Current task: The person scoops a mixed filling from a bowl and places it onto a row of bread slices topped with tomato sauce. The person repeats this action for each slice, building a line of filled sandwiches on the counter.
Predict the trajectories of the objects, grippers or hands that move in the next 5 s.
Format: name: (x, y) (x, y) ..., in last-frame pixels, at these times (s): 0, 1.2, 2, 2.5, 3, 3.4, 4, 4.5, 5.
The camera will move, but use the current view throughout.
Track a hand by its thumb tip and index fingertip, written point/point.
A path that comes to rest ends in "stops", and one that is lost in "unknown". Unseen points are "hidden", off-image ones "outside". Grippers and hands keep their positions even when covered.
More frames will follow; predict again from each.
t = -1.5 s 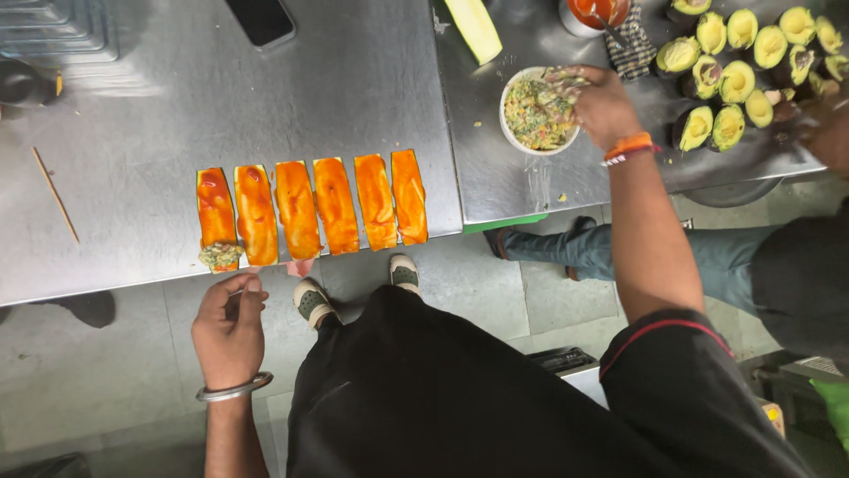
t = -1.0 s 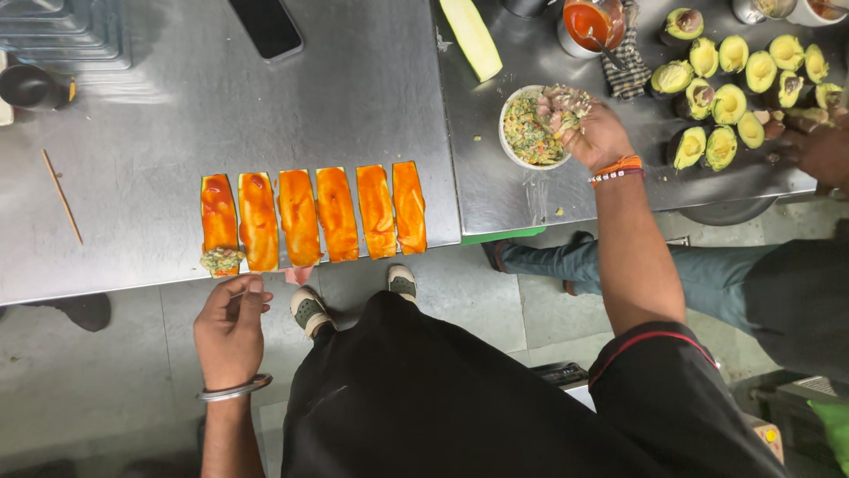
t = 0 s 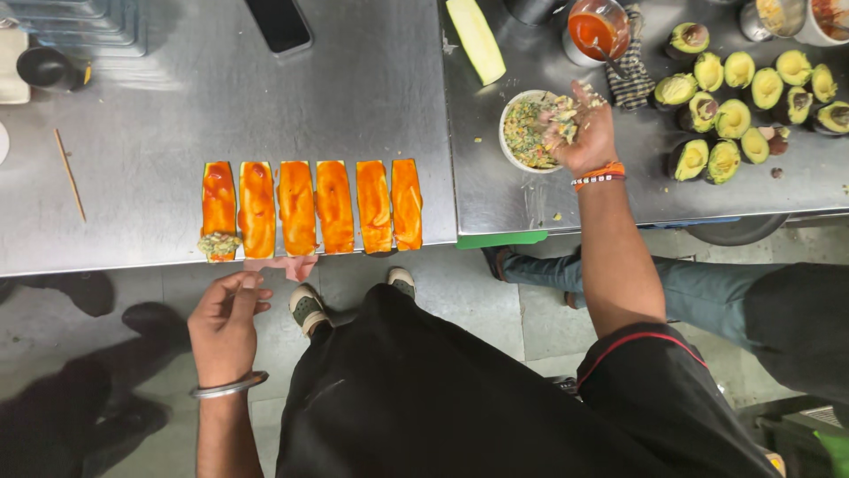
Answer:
clump of mixed vegetable filling: (562, 122) (575, 124) (322, 218) (275, 236) (269, 230) (272, 235) (277, 235) (259, 231) (259, 231)
left hand: (249, 282)/(257, 277) (249, 286)/(252, 277) (231, 289)/(238, 285) (180, 300)/(190, 298) (178, 303)/(187, 301) (179, 301)/(188, 300) (182, 300)/(191, 298) (187, 300)/(195, 300) (197, 303)/(204, 300)
right hand: (580, 92)/(568, 97) (605, 90)/(597, 96) (343, 233)/(324, 209) (310, 242)/(293, 223) (315, 241)/(295, 224) (323, 241)/(304, 230) (324, 244)/(296, 227) (330, 235)/(315, 216) (556, 136)/(552, 111)

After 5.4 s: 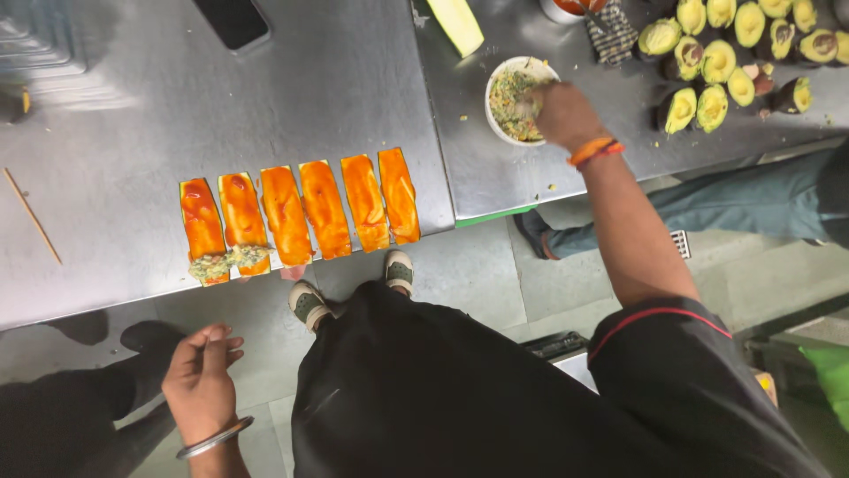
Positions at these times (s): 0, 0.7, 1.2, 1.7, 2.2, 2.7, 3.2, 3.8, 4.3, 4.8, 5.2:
clump of mixed vegetable filling: hidden (554, 95) (558, 100) (567, 100) (537, 83) (560, 87) (569, 81) (529, 86) (326, 229) (308, 244) (305, 252)
left hand: (217, 334)/(222, 329) (228, 326)/(234, 320) (232, 334)/(237, 327) (227, 337)/(233, 331) (234, 334)/(238, 327) (239, 327)/(243, 320) (229, 330)/(236, 324) (223, 342)/(229, 336) (208, 340)/(217, 334) (184, 346)/(192, 342) (181, 348)/(189, 344)
right hand: (539, 109)/(524, 93) (559, 76)/(555, 74) (562, 60)/(553, 68) (575, 66)/(567, 67) (557, 87)/(556, 81) (571, 55)/(562, 56) (596, 49)/(587, 59) (545, 59)/(523, 55) (340, 241)/(320, 221) (344, 247)/(315, 234) (347, 248)/(320, 234)

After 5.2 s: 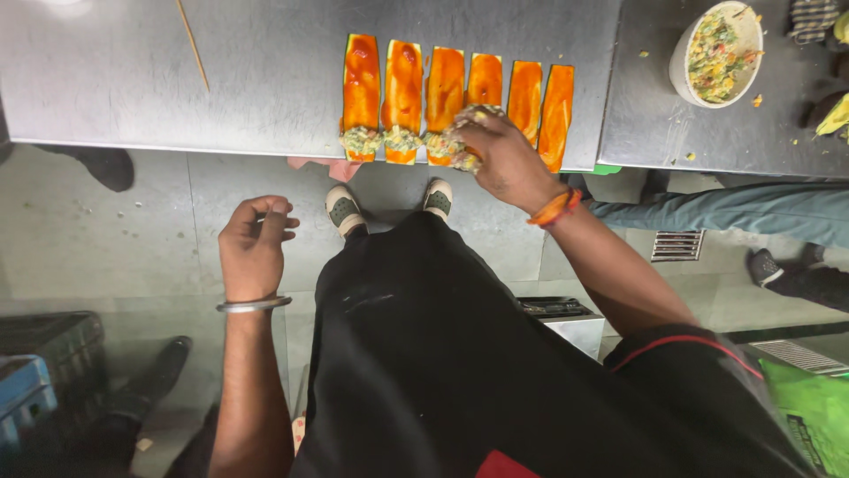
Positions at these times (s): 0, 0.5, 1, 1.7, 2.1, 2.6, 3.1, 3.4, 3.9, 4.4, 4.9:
clump of mixed vegetable filling: hidden hidden hidden hidden (738, 59) (750, 60) (758, 53) (743, 54) (750, 48) (744, 64) (777, 47)
left hand: (281, 206)/(284, 205) (302, 221)/(305, 218) (362, 221)/(361, 216) (380, 228)/(379, 222) (381, 221)/(379, 216) (378, 219)/(375, 214) (374, 220)/(371, 215) (372, 223)/(370, 218) (373, 233)/(372, 227) (375, 233)/(374, 227) (357, 220)/(359, 217)
right hand: (476, 154)/(458, 130) (706, 62)/(723, 41) (699, 75)/(692, 55) (707, 67)/(709, 49) (735, 45)/(732, 33) (762, 29)/(748, 33) (769, 32)/(755, 23) (760, 32)/(741, 25) (763, 22)/(739, 23) (758, 25)/(737, 38) (814, 13)/(791, 19)

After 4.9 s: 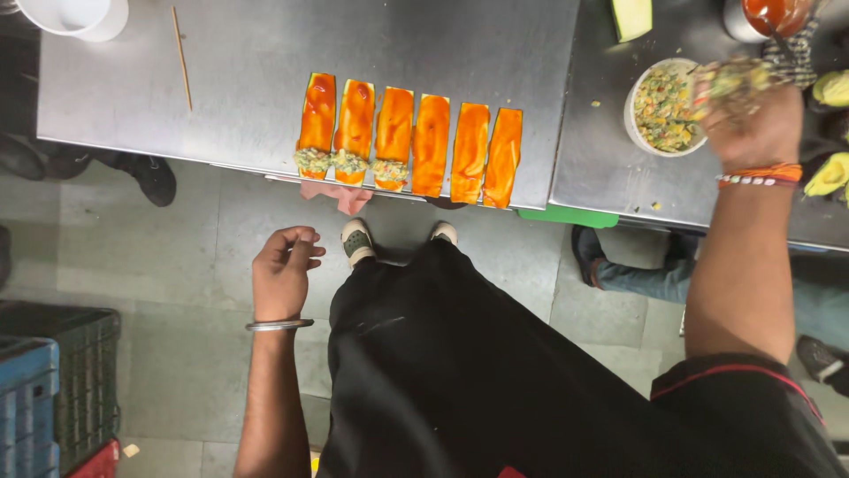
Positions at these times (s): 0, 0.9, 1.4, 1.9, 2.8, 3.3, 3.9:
clump of mixed vegetable filling: (723, 90) (442, 179) stops
left hand: (308, 236)/(313, 234) (280, 220)/(286, 220) (281, 222)/(287, 221) (299, 226)/(304, 223) (323, 219)/(327, 217) stops
right hand: (765, 59)/(739, 64) (458, 196)/(442, 170) (470, 187)/(459, 169) (700, 106)/(687, 77) (666, 104)/(659, 90) (715, 88)/(702, 82) (723, 66)/(705, 73)

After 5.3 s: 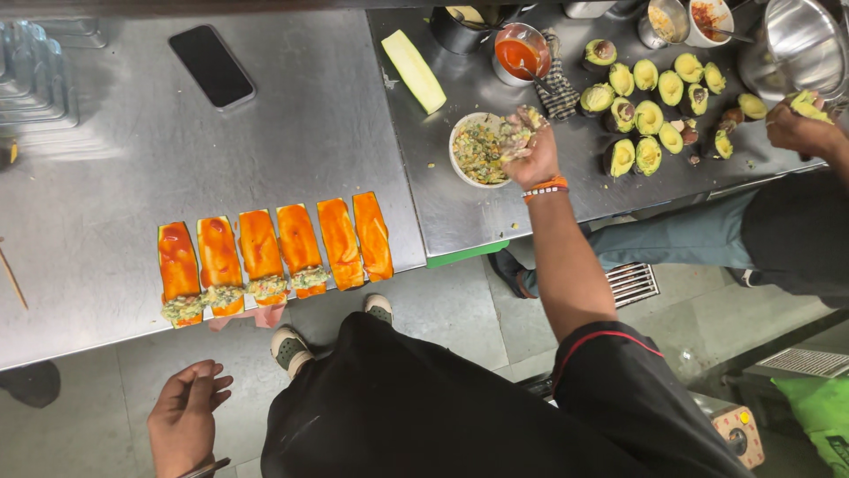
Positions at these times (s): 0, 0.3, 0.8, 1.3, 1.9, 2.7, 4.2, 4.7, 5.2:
clump of mixed vegetable filling: (516, 135) (506, 133) (502, 138) (505, 128) (365, 239) (347, 267) (338, 267) stops
left hand: (205, 370)/(211, 367) (202, 374)/(208, 369) (201, 378)/(207, 373) (193, 382)/(200, 375) (193, 378)/(200, 372) (173, 388)/(181, 382) (198, 377)/(202, 370) (214, 354)/(218, 348) (211, 358)/(216, 353)
right hand: (523, 104)/(519, 108) (519, 105)/(513, 103) (503, 117)/(489, 117) (514, 106)/(505, 105) (370, 243)/(353, 229) (377, 267)/(350, 258) (495, 143)/(476, 129) (481, 143)/(471, 126) (491, 122)/(483, 112)

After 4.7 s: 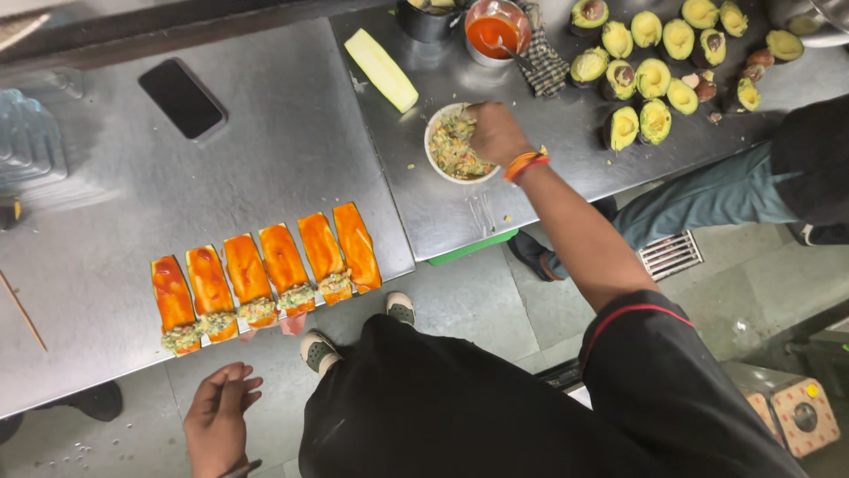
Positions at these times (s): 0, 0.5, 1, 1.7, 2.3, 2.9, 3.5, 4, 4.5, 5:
clump of mixed vegetable filling: hidden (476, 120) (484, 125) (486, 117) (491, 120) (484, 124) (496, 118) (496, 125) (366, 257) (365, 262)
left hand: (234, 373)/(238, 366) (233, 376)/(238, 370) (229, 372)/(238, 367) (213, 386)/(223, 379) (204, 398)/(215, 390) (206, 398)/(217, 389) (207, 400)/(217, 391) (211, 397)/(219, 387) (196, 397)/(205, 389) (175, 395)/(186, 386)
right hand: (474, 134)/(462, 117) (480, 112)/(471, 102) (484, 111)/(476, 104) (489, 93)/(481, 98) (491, 107)/(475, 102) (482, 97)/(474, 98) (498, 93)/(484, 95) (480, 144)/(466, 140) (390, 263)/(357, 247) (386, 268)/(363, 262)

